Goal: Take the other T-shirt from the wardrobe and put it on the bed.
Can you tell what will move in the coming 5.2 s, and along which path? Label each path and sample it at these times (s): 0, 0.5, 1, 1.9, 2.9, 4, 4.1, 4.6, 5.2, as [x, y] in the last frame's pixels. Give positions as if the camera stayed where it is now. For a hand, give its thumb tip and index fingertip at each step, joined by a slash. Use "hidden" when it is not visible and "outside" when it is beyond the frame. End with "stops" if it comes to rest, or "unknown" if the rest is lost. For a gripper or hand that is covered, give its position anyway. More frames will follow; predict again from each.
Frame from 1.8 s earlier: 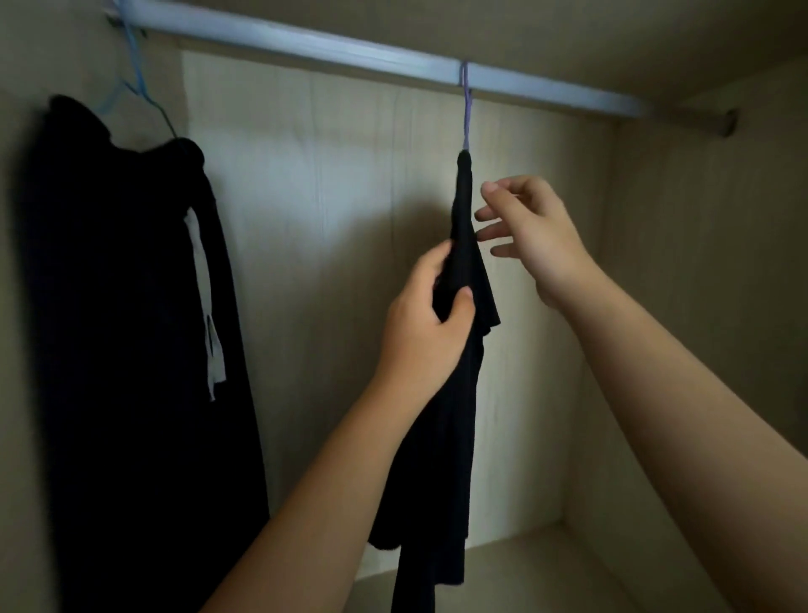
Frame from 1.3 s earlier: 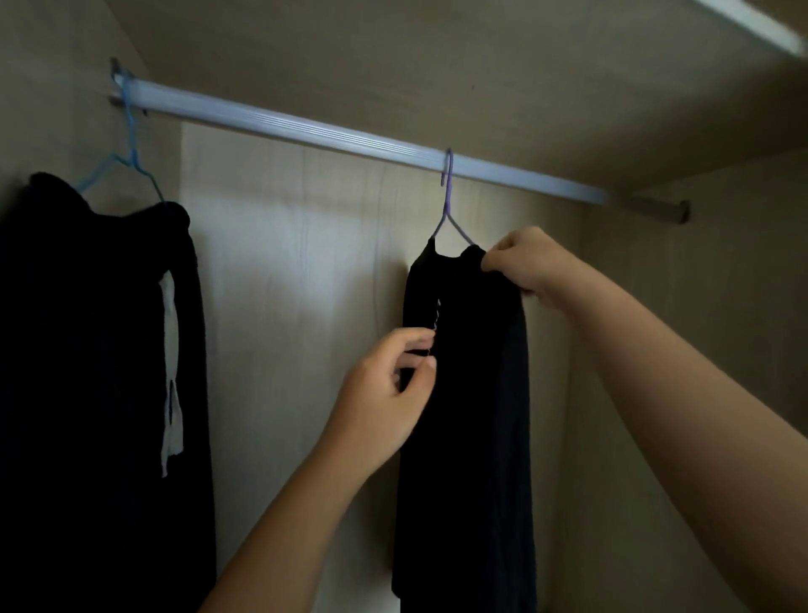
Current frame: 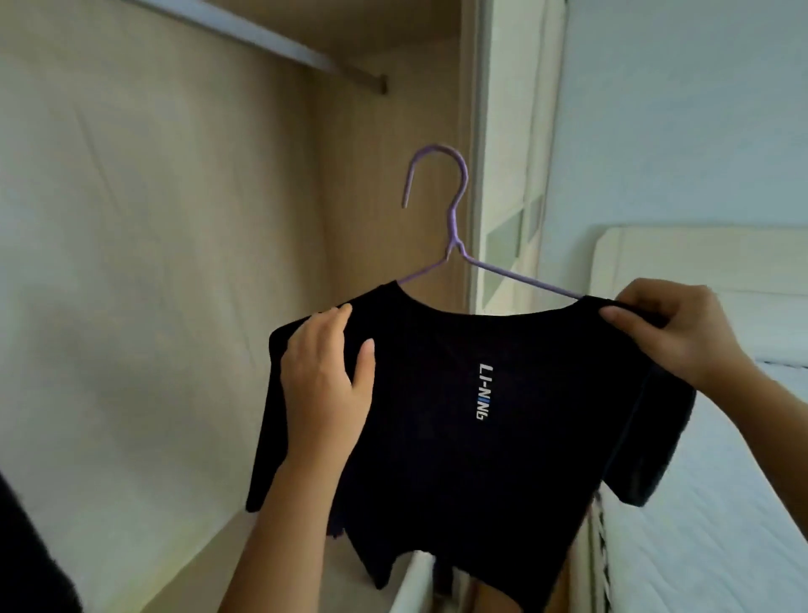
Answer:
black T-shirt on a purple hanger: [467, 436] [626, 579] outside hidden hidden hidden hidden outside outside
left hand: [367, 337]/[348, 311] [448, 393]/[428, 401] [594, 570]/[555, 595] unknown
right hand: [602, 312]/[610, 319] [799, 422]/outside outside unknown

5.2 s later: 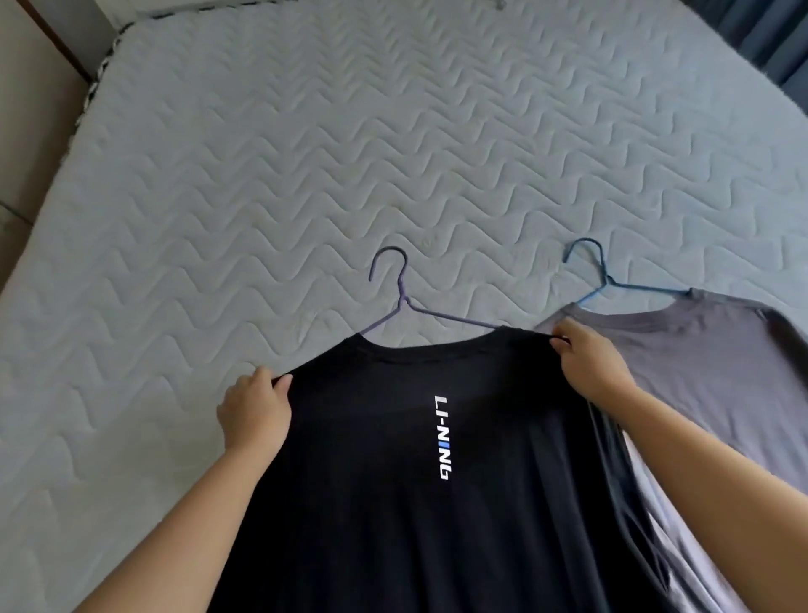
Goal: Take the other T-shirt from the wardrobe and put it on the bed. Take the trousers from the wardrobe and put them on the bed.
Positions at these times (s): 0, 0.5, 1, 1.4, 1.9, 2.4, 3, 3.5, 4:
black T-shirt on a purple hanger: [429, 493] [425, 463] [429, 450] [436, 516] [436, 516] [436, 516] [436, 516] [436, 516] hidden
left hand: [279, 373]/[266, 384] [312, 357]/[302, 373] [316, 364]/[298, 372] [341, 484]/[341, 480] outside unknown
right hand: [556, 339]/[554, 343] [519, 324]/[528, 331] [517, 332]/[531, 331] [558, 480]/[557, 448] outside outside unknown

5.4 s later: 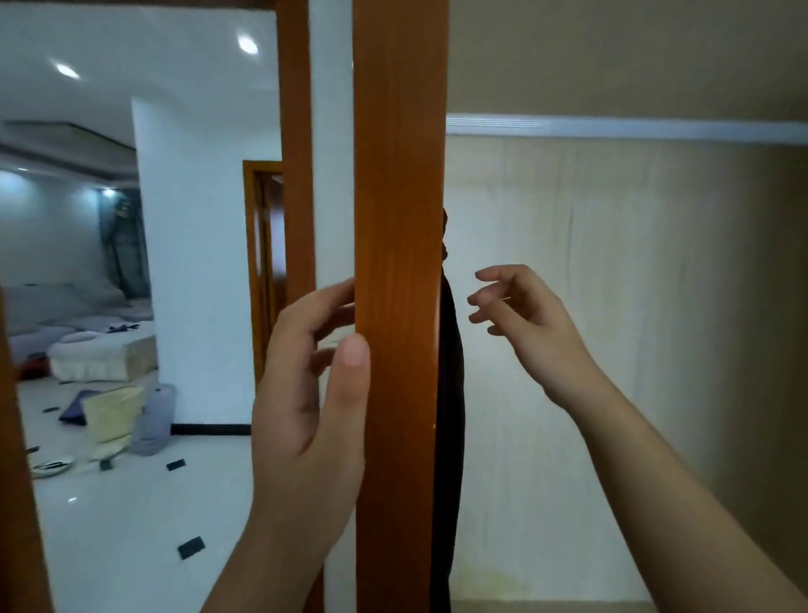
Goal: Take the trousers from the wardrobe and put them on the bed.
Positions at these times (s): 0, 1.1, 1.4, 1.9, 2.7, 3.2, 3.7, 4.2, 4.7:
black trousers on a blue hanger: [451, 417] [474, 374] [481, 375] [474, 393] outside hidden hidden hidden hidden
left hand: [353, 333]/[371, 279] [394, 343]/[391, 277] [399, 340]/[389, 277] [384, 353]/[360, 288] [372, 378]/[365, 330] unknown
right hand: [477, 290]/[472, 276] [463, 213]/[460, 217] [501, 204]/[494, 201] [535, 171]/[519, 172] unknown

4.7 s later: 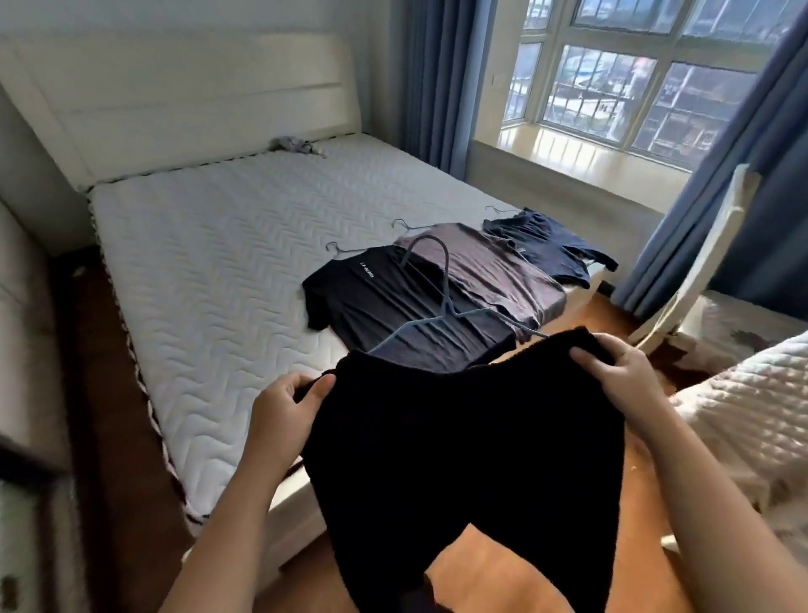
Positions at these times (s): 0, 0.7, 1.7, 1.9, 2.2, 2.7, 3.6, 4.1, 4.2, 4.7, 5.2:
black trousers on a blue hanger: [467, 468] [232, 379] [269, 352] [271, 374] [272, 384] [267, 373] [253, 350] [249, 346] [249, 346] [260, 371] [260, 371]
left hand: [330, 372]/[327, 390] [89, 314]/[88, 326] [181, 290]/[181, 299] [192, 316]/[191, 324] [195, 337]/[193, 346] [191, 332]/[191, 339] [174, 317]/[172, 322] [182, 316]/[167, 318] [185, 319]/[169, 322] [213, 411]/[216, 407] [208, 444]/[218, 447]
right hand: [567, 348]/[565, 338] [310, 261]/[308, 256] [294, 269]/[298, 270] [296, 292]/[298, 293] [292, 309]/[295, 311] [286, 300]/[286, 301] [271, 278]/[277, 281] [270, 283]/[280, 276] [273, 289]/[282, 281] [325, 362]/[328, 364] [349, 375]/[348, 381]

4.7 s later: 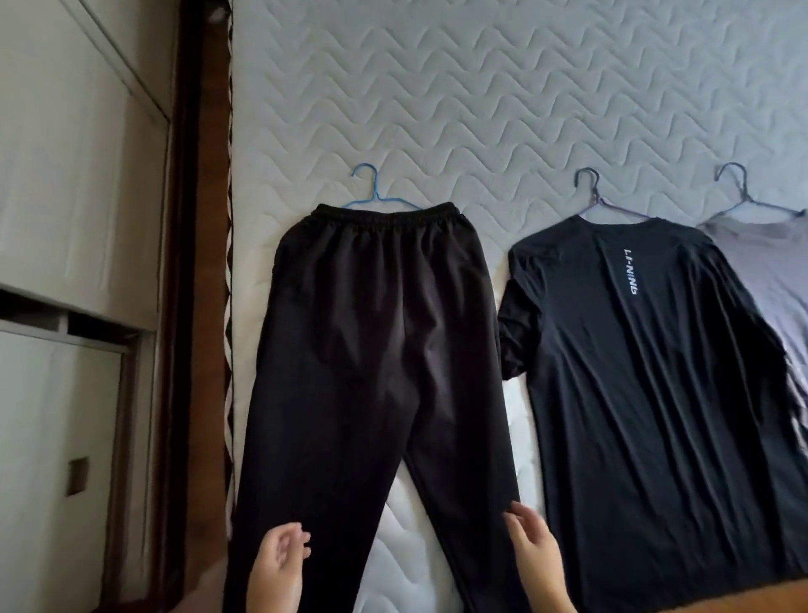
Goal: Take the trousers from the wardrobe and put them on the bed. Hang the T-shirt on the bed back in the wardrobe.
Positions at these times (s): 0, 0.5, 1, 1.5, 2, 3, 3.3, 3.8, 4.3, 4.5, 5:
black T-shirt on a purple hanger: [656, 411] [656, 411] [656, 411] [656, 411] [656, 411] [656, 411] [656, 411] [656, 411] [610, 335] [622, 336] [703, 391]
left hand: [301, 533]/[308, 528] outside outside outside outside outside [629, 485]/[625, 478] [550, 292]/[532, 285] [522, 253]/[509, 257] [526, 254]/[523, 258] [612, 299]/[575, 301]
right hand: [507, 523]/[506, 511] outside outside outside outside outside outside [723, 270]/[720, 262] [704, 249]/[704, 241] [730, 250]/[724, 236] outside

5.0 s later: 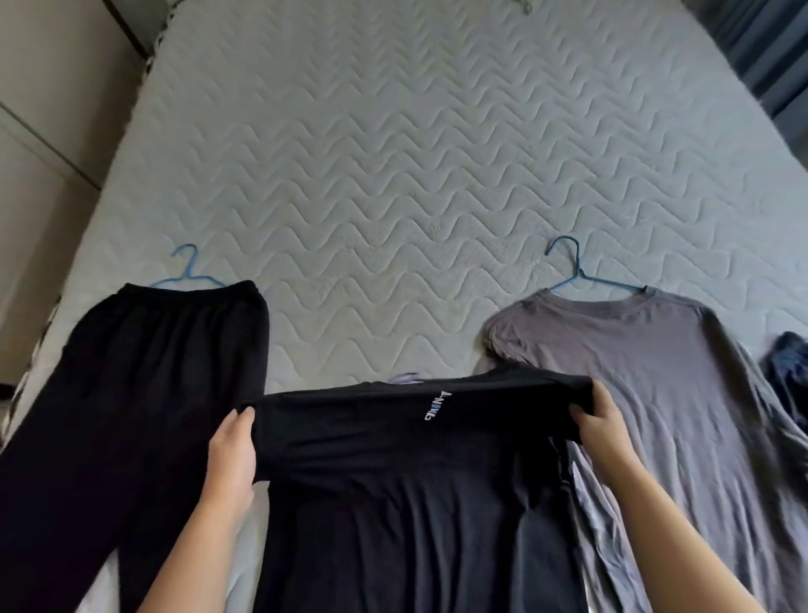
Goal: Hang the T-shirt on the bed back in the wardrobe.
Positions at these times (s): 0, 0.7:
black T-shirt on a purple hanger: [423, 506] outside
left hand: [251, 401]/[248, 398] outside
right hand: [571, 413]/[561, 388] [742, 534]/[749, 505]

